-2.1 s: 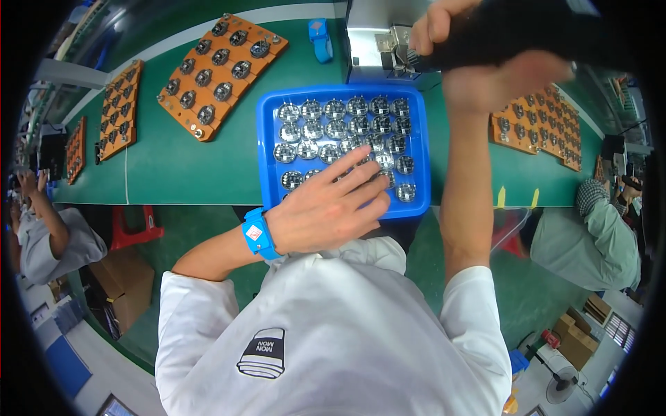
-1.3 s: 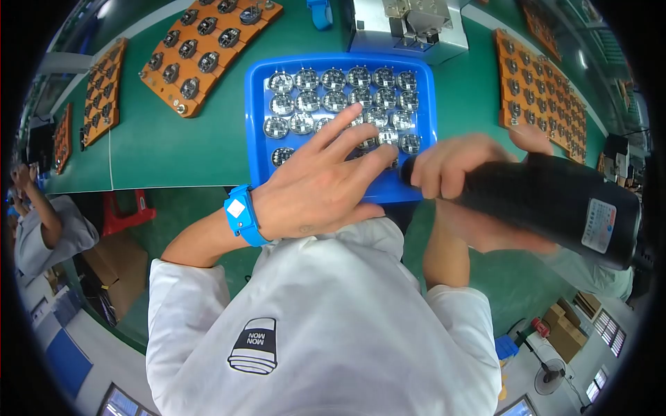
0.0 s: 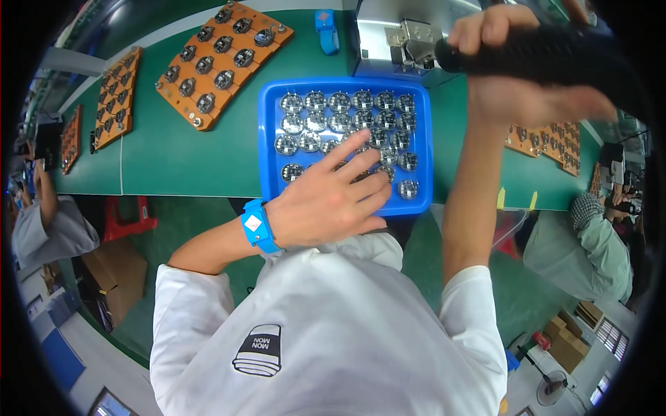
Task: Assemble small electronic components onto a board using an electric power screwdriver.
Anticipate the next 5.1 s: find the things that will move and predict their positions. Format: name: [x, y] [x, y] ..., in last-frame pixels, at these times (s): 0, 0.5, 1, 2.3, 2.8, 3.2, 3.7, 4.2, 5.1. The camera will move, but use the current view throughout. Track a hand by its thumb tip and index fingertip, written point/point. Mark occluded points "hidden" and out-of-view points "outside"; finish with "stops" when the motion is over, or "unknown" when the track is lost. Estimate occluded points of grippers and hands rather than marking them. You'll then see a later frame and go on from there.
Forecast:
black electric screwdriver: [541, 57] [544, 76] [534, 191] [536, 39] [534, 39] [531, 35] [533, 37] [546, 71] [535, 114]
left hand: [373, 224]/[385, 190] [373, 226]/[383, 191] [382, 229]/[393, 204] [387, 224]/[397, 195] stops
right hand: [617, 166]/[565, 3] [604, 181]/[537, 7] [562, 252]/[530, 113] [567, 79]/outside [566, 87]/[564, 9] [571, 103]/[553, 13] [566, 111]/[558, 22] [564, 156]/outside [577, 179]/[493, 55]

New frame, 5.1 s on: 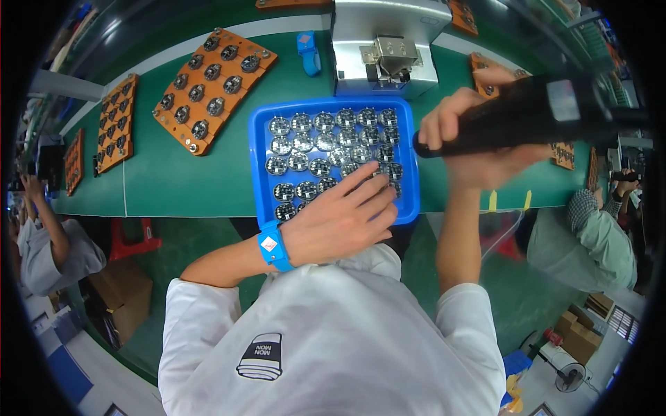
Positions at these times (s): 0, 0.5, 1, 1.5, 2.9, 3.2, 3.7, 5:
black electric screwdriver: [515, 118] [535, 90] [549, 18] [521, 31] [528, 184] [511, 42] [502, 61] [496, 233]
left hand: [383, 236]/[388, 209] [382, 233]/[388, 208] [385, 235]/[389, 212] [384, 233]/[388, 208] [381, 232]/[395, 181] [382, 232]/[395, 185] [381, 231]/[395, 181] [380, 231]/[396, 175]
right hand: [563, 178]/[471, 64] [586, 140]/[519, 29] [585, 47]/outside [559, 84]/outside [572, 261]/[555, 115] [592, 100]/outside [526, 100]/[507, 26] [492, 257]/[493, 178]

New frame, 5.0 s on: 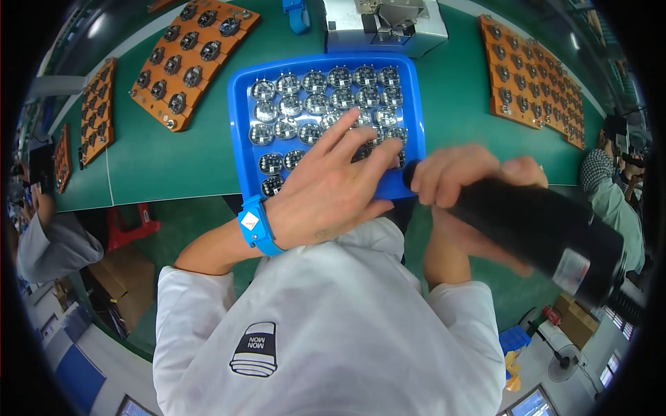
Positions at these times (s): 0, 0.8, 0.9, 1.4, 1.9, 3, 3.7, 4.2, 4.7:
black electric screwdriver: [520, 218] [510, 220] [510, 222] [569, 157] [541, 43] [505, 11] [546, 98] [448, 153] [494, 125]
left hand: [381, 205]/[398, 142] [385, 206]/[402, 142] [386, 207]/[403, 142] [380, 211]/[403, 160] [380, 202]/[397, 174] [333, 37]/[327, 22] [355, 50]/[354, 28] [351, 50]/[345, 21] [351, 49]/[346, 23]
right hand: [512, 246]/[519, 151] [500, 271]/[525, 167] [501, 276]/[520, 170] unknown

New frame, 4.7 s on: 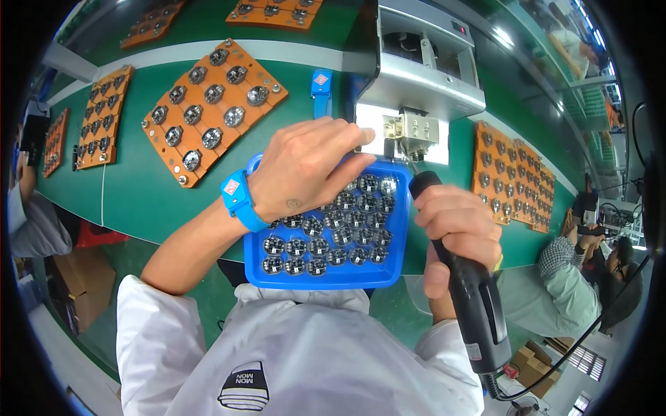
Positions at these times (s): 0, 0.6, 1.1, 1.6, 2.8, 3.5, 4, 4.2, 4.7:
black electric screwdriver: [463, 272] [446, 273] [456, 268] [533, 252] [548, 217] [531, 200] [537, 178] [549, 192] [544, 158]
blue plastic tray of round components: [327, 224] [327, 224] [327, 224] [327, 224] [327, 224] [327, 224] [327, 224] [342, 229] [366, 226]
left hand: [366, 160]/[369, 137] [366, 161]/[369, 136] [366, 161]/[369, 139] [366, 163]/[371, 138] [343, 188]/[362, 178] [347, 181]/[367, 159] [258, 205]/[245, 174] [267, 236]/[253, 208] [297, 226]/[288, 199]
right hand: [424, 282]/[446, 241] [407, 272]/[435, 249] [429, 280]/[448, 245] [551, 298]/[580, 217] [526, 228]/[518, 193] [553, 243]/[545, 160] [563, 192]/[549, 131] [586, 217]/[580, 152] [586, 197]/[574, 136]

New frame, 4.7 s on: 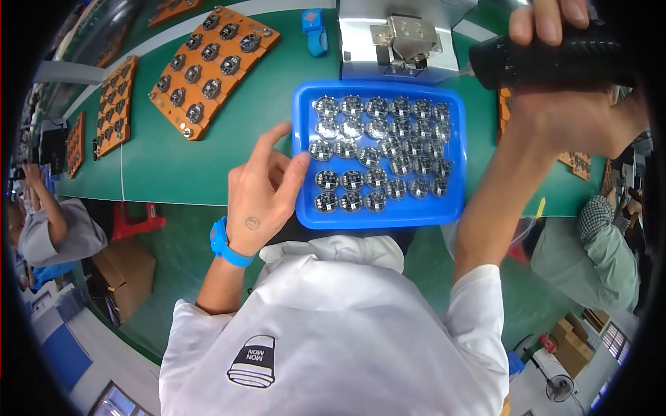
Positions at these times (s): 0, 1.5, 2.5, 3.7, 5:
black electric screwdriver: [562, 60] [513, 53] [506, 47] [547, 48] hidden
left hand: [302, 160]/[291, 134] [297, 137]/[347, 139] [329, 154]/[382, 140] [353, 226]/[360, 191] [365, 233]/[363, 194]
right hand: [619, 105]/[585, 33] [606, 104]/[526, 22] [623, 113]/outside unknown

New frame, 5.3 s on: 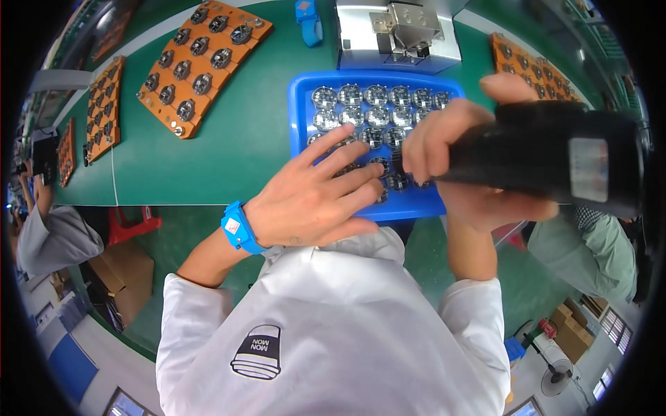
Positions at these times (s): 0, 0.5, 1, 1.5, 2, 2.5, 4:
black electric screwdriver: [526, 156] [515, 180] [560, 55] [544, 25] [526, 167] [502, 184] [562, 68]
left hand: [374, 232]/[368, 187] [372, 224]/[368, 189] [374, 223]/[379, 182] [372, 224]/[379, 180] [374, 219]/[376, 153] [372, 220]/[374, 157] [431, 165]/[417, 88]
right hand: [558, 234]/[470, 48] [562, 218]/[450, 35] unknown

